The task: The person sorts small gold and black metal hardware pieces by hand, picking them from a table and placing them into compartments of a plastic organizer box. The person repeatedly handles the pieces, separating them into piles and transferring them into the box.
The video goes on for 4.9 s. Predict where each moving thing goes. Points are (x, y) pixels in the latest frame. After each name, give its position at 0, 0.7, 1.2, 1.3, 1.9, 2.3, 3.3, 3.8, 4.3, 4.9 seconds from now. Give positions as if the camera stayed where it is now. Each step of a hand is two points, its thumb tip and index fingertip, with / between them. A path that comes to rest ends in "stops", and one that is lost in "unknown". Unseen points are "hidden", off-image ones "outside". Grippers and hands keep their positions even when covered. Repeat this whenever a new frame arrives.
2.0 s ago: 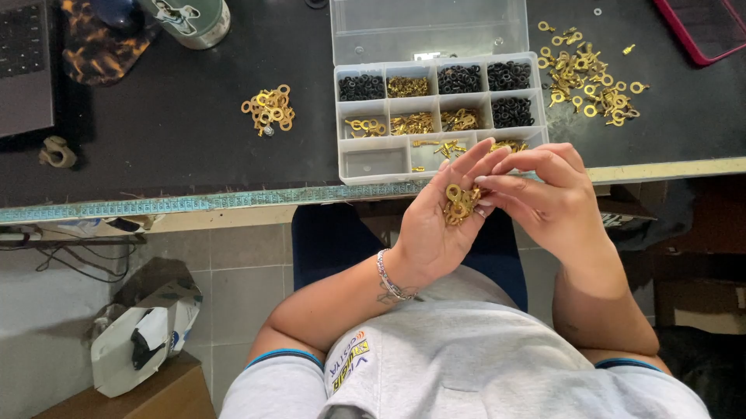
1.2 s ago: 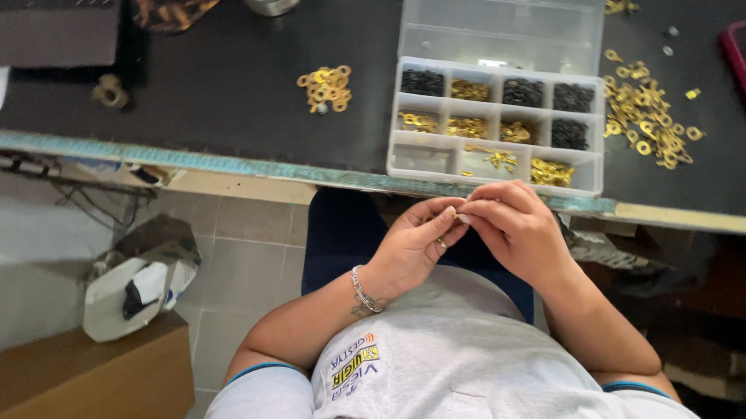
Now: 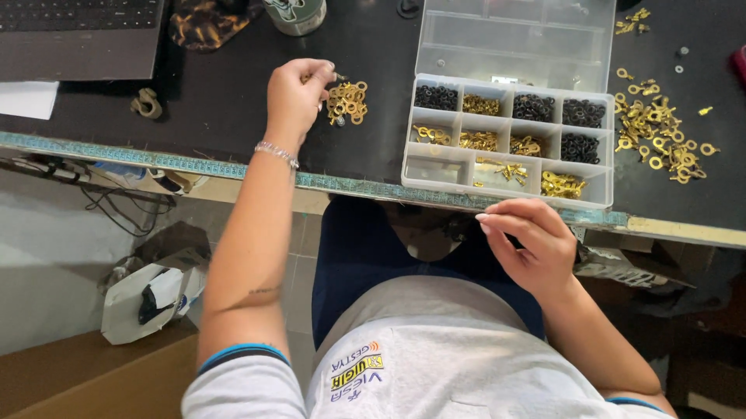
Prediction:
handful of gold ring terminals: hidden (427, 182) (440, 196) (440, 198) (463, 208) (470, 207) (368, 193) (373, 195) (402, 206) (416, 213)
gold ring terminal: hidden hidden hidden (456, 182) (486, 175) (493, 177) hidden hidden hidden hidden
left hand: (330, 66)/(333, 69) (399, 134)/(454, 122) (428, 146)/(481, 142) (433, 149)/(481, 144) (464, 169)/(486, 156) (471, 175)/(490, 164) (347, 160)/(384, 148) (336, 155)/(390, 140) (370, 163)/(423, 152) (386, 166)/(444, 157)
right hand: (488, 221)/(481, 220) (461, 210)/(462, 181) (455, 192)/(458, 183) (461, 187)/(463, 173) (496, 161)/(489, 150) (503, 160)/(492, 155) (346, 100)/(346, 93) (383, 175)/(369, 165) (414, 189)/(420, 181) (436, 180)/(433, 167)

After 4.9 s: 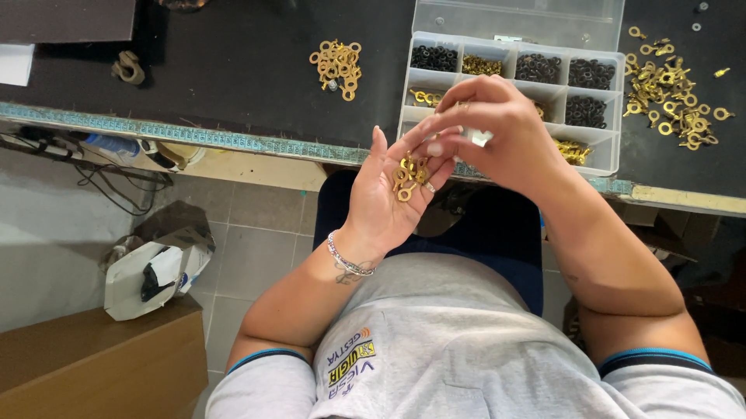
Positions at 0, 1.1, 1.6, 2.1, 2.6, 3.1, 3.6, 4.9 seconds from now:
handful of gold ring terminals: (409, 178) (463, 174) (466, 189) (458, 199) (439, 204) (412, 195) (387, 187) (428, 180)
left hand: (377, 127)/(439, 118) (434, 120)/(498, 125) (435, 123)/(513, 137) (431, 126)/(508, 138) (407, 128)/(487, 134) (377, 128)/(451, 125) (346, 128)/(407, 126) (376, 125)/(453, 109)
right hand: (429, 142)/(426, 127) (607, 135)/(611, 128) (478, 175)/(475, 162) (464, 183)/(461, 179) (435, 190)/(443, 193) (410, 188)/(416, 188) (383, 160)/(395, 172) (446, 166)/(435, 156)

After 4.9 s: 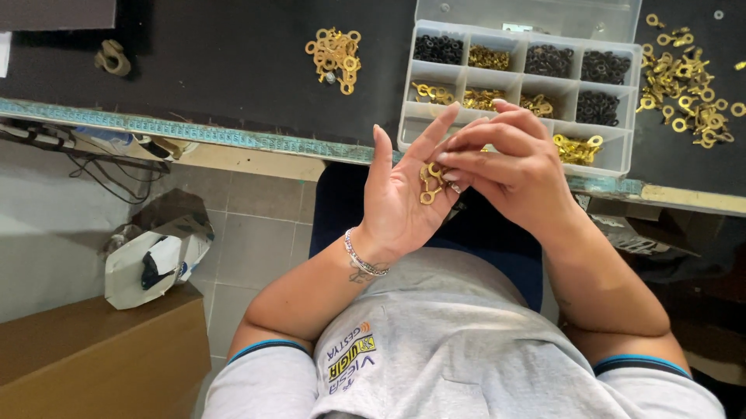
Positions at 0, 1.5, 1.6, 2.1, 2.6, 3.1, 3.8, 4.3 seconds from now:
handful of gold ring terminals: (431, 183) hidden hidden hidden (373, 86) (394, 81) hidden hidden
gold ring terminal: hidden (452, 185) (429, 156) (331, 32) hidden hidden hidden hidden
left hand: (377, 126)/(458, 107) (445, 160)/(449, 193) (427, 150)/(439, 168) (335, 37)/(308, 71) (308, 38)/(375, 18) (363, 17)/(406, 20) (476, 9)/(474, 67) (441, 21)/(459, 63)
right hand: (451, 170)/(439, 159) (451, 194)/(460, 188) (458, 195)/(465, 168) (510, 237)/(506, 234) (515, 234)/(512, 232) (504, 246)/(503, 244) (509, 243)/(506, 239) (534, 215)/(536, 210)

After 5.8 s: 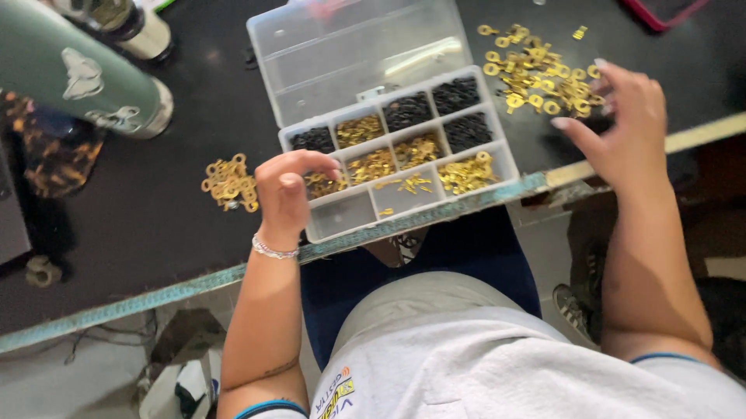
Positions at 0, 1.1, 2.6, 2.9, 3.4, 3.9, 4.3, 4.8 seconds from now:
small bunch of gold terminals: hidden (554, 94) (403, 89) (401, 90) (401, 95) (391, 84) (392, 89) (393, 98)
left hand: (289, 180)/(338, 171) (427, 122)/(405, 135) (400, 27)/(439, 54) (400, 26)/(435, 53) (391, 22)/(441, 40) (362, 18)/(416, 24) (361, 15)/(424, 19) (373, 16)/(447, 38)
right hand: (559, 123)/(596, 67) (554, 84)/(555, 80) (422, 56)/(413, 41) (420, 61)/(414, 48) (421, 64)/(425, 61) (436, 96)/(438, 92) (406, 93)/(408, 76) (414, 55)/(422, 56)

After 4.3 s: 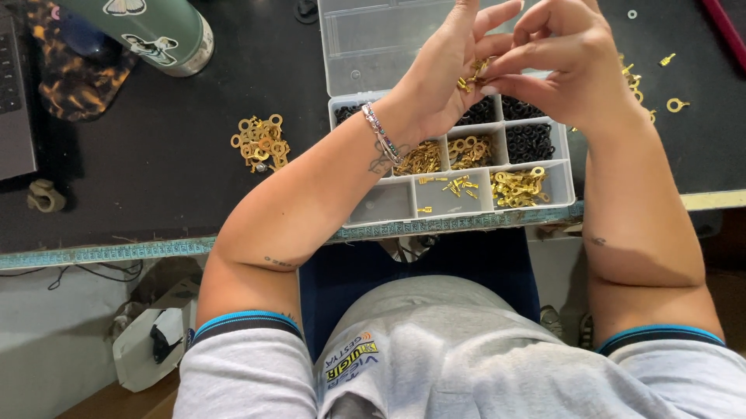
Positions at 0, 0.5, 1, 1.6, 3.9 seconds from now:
gold ring terminal: hidden (488, 64) (505, 36) (251, 155) hidden
left hand: outside/(522, 7) outside/(543, 33) (527, 36)/(502, 83) (241, 142)/(235, 177) (505, 202)/(492, 202)
right hand: (481, 85)/(489, 68) (499, 45)/(507, 48) (518, 32)/(523, 38) (488, 32)/(488, 30) (498, 19)/(540, 38)

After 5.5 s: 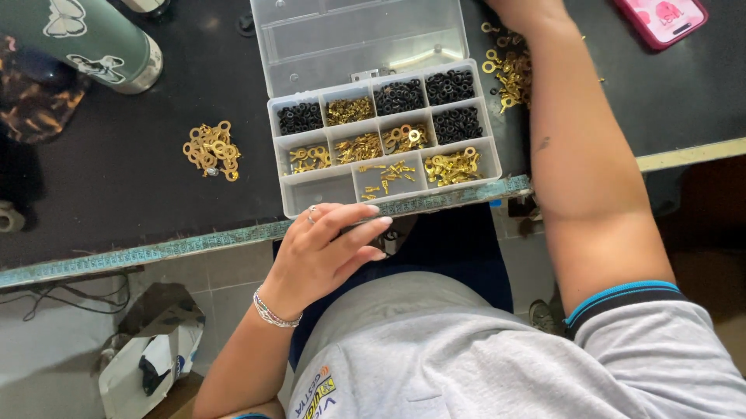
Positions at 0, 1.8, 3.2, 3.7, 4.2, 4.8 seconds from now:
left hand: (383, 250)/(388, 224) (270, 182)/(275, 174) (274, 182)/(278, 175) (274, 186)/(280, 179) (279, 185)/(283, 177) (280, 185)/(289, 178)

